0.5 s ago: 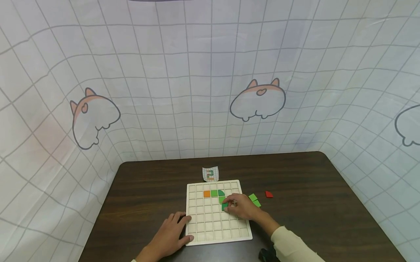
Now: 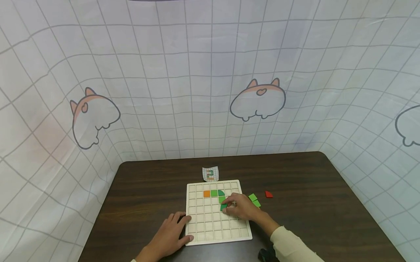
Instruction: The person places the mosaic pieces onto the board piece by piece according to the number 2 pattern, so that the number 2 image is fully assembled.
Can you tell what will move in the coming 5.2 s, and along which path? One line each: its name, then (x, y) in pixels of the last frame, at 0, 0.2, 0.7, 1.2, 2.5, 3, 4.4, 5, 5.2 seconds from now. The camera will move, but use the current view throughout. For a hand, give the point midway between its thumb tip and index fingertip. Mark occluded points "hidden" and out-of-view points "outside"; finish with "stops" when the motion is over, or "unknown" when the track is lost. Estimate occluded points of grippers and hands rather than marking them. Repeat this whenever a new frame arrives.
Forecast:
right hand: (221, 205) (222, 205) (222, 204) (222, 203) (222, 204) (222, 204) (238, 197) (250, 193) (249, 193)

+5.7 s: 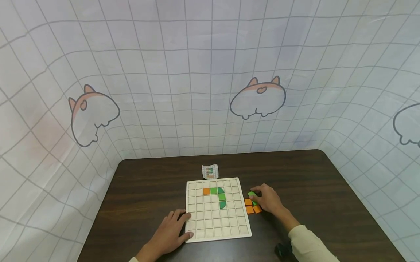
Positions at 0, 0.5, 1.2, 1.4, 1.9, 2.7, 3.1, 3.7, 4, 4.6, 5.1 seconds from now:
light green square tile: (252, 194) (252, 194) (251, 194) (249, 194) (243, 196) (235, 197) (230, 199) (224, 201) (222, 202) (219, 204) (216, 205)
right hand: (248, 191) (249, 192) (246, 192) (244, 191) (238, 195) (232, 196) (228, 197) (221, 199) (219, 201) (216, 203) (214, 203)

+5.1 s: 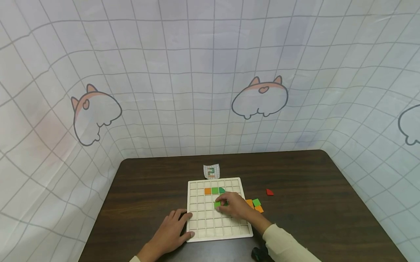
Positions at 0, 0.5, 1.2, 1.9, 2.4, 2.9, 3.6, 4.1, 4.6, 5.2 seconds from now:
right hand: (215, 203) (215, 202) (215, 202) (214, 203) (214, 202) (215, 202) (247, 191) (262, 189) stops

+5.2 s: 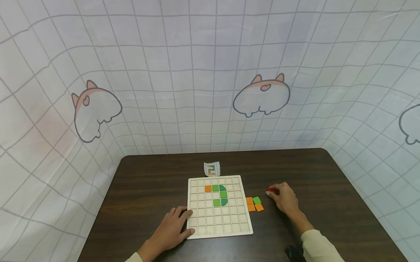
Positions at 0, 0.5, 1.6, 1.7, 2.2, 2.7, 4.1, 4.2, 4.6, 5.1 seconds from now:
red quarter-circle tile: (272, 190) (271, 192) (271, 191) (269, 190) (257, 188) (243, 189) (216, 198) (214, 199) (211, 201) (210, 203)
right hand: (265, 188) (267, 189) (264, 188) (263, 188) (251, 188) (239, 188) (213, 198) (211, 199) (209, 201) (207, 202)

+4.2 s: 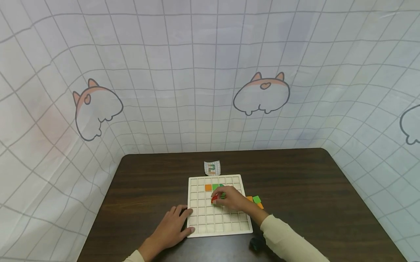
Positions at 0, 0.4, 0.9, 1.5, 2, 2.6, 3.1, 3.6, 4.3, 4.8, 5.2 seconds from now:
right hand: (211, 198) (209, 199) (207, 201) (207, 200) (208, 200) (207, 200) (207, 200) (207, 200) (225, 192) (247, 191) (254, 194)

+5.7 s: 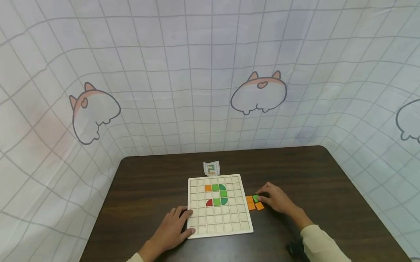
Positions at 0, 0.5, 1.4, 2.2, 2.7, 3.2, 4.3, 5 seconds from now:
light green square tile: (256, 198) (256, 198) (256, 199) (258, 197) (258, 195) (250, 195) (228, 201) (214, 208)
right hand: (254, 194) (254, 194) (254, 196) (252, 194) (252, 192) (246, 194) (226, 200) (212, 206)

